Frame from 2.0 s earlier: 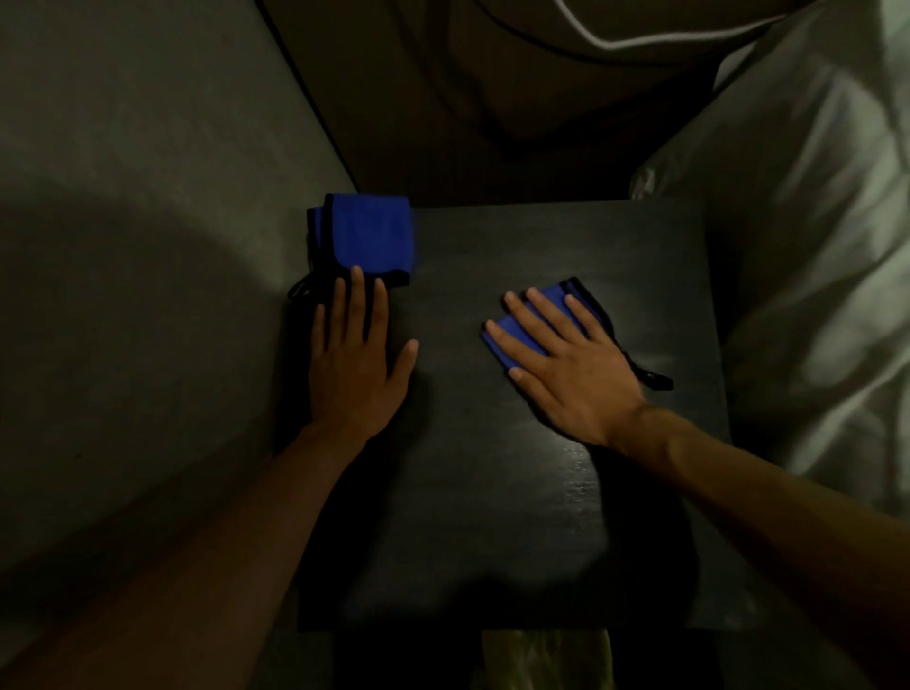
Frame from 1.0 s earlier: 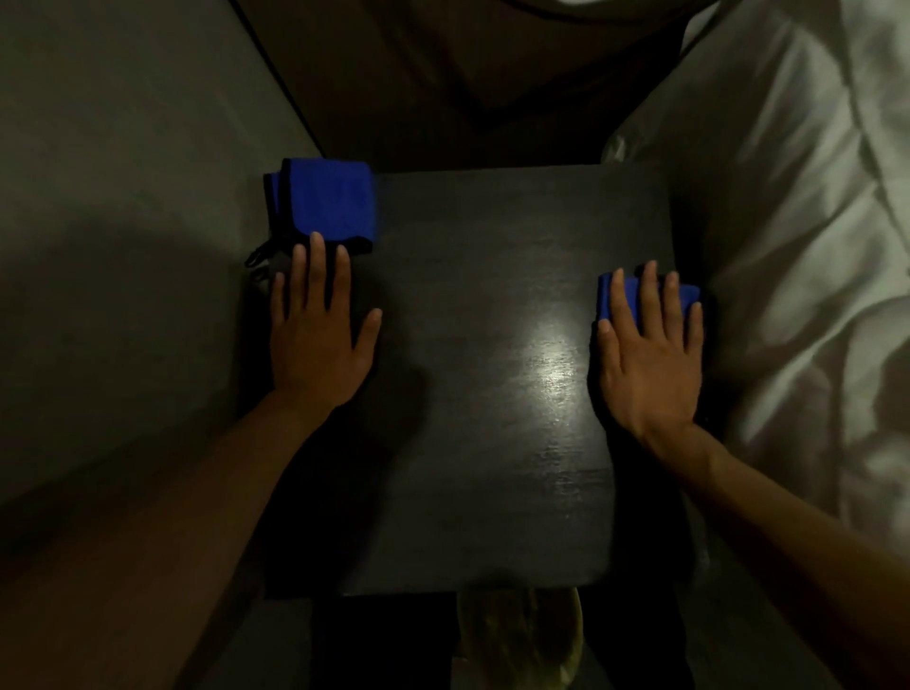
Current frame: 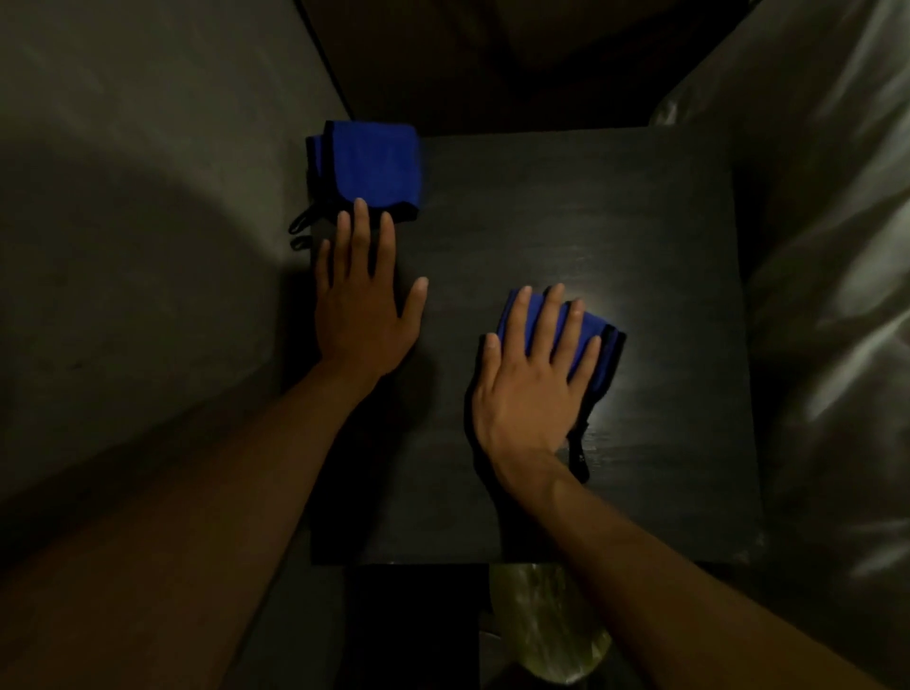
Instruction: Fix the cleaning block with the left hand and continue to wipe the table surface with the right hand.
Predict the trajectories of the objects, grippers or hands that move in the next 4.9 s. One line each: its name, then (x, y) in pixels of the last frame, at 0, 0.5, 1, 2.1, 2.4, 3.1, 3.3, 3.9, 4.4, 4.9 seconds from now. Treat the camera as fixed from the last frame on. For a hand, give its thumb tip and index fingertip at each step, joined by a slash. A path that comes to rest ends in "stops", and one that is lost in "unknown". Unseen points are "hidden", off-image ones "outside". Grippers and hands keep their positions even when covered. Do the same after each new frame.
folded blue cleaning cloth with black trim: (555, 349) (511, 350) (471, 349) (385, 387) (368, 408) (408, 427) (440, 425) (568, 406) (664, 404) (696, 439)
left hand: (419, 279)/(382, 217) (408, 270)/(382, 218) (371, 273)/(372, 229) (347, 261)/(304, 248) (348, 260)/(314, 249) (346, 260)/(304, 240) (347, 261)/(312, 248) (345, 258)/(321, 261) (345, 260)/(325, 266) (342, 263)/(314, 268)
right hand: (499, 337)/(536, 291) (453, 341)/(486, 292) (410, 347)/(436, 293) (324, 410)/(331, 354) (315, 452)/(306, 397) (379, 480)/(347, 436) (412, 476)/(379, 433) (532, 454)/(503, 402) (627, 439)/(607, 384) (648, 444)/(660, 391)

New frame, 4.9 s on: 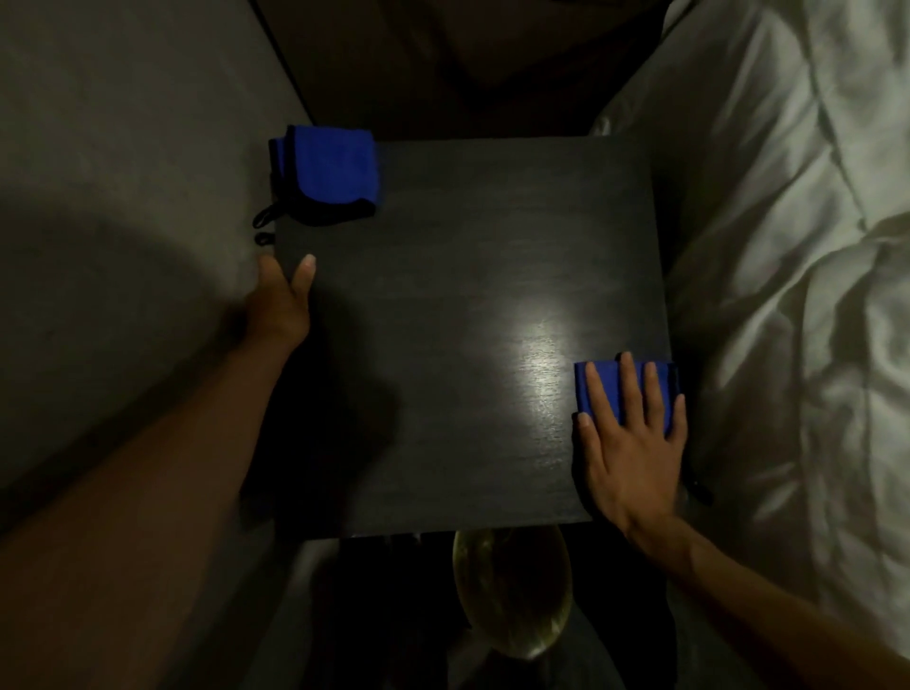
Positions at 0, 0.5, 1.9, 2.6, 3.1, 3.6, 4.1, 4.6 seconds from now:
folded blue cleaning cloth with black trim: (627, 407) (598, 441) (320, 478) (430, 485) (567, 469) (640, 440) (633, 274) (594, 162)
right hand: (587, 413)/(598, 367) (545, 443)/(576, 400) (298, 531)/(264, 481) (455, 553)/(387, 512) (563, 529)/(518, 474) (611, 466)/(610, 411) (601, 289)/(611, 241) (552, 172)/(564, 128)

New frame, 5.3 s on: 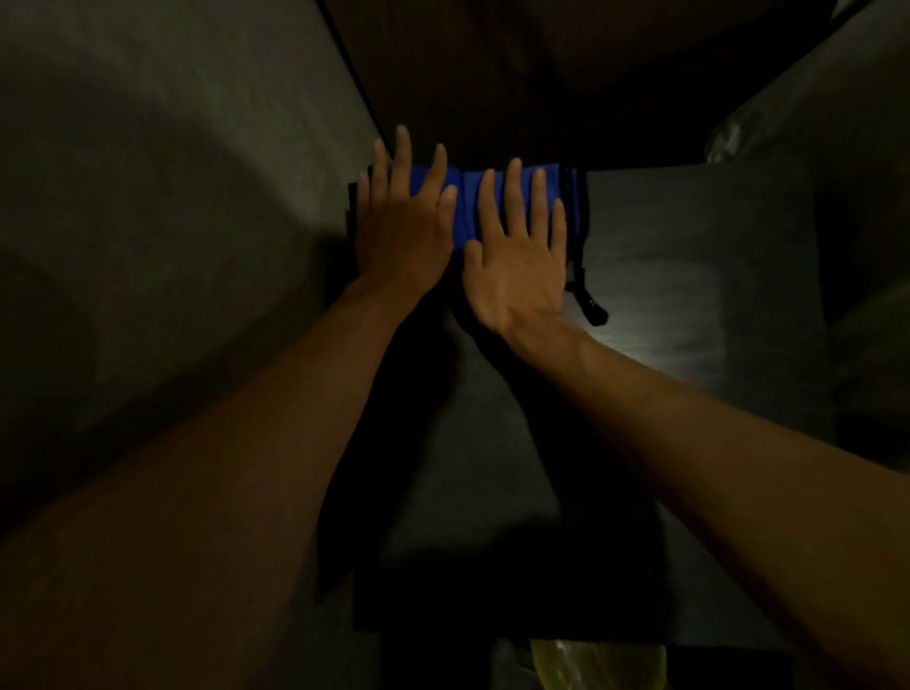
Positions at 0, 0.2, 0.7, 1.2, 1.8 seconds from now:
left hand: (446, 188)/(433, 145) (450, 199)/(432, 151) (447, 213)/(426, 164) (450, 228)/(435, 179) (439, 225)/(427, 187)
right hand: (475, 234)/(493, 173) (487, 233)/(492, 169) (470, 221)/(490, 162) (469, 237)/(484, 177) (500, 284)/(509, 218)

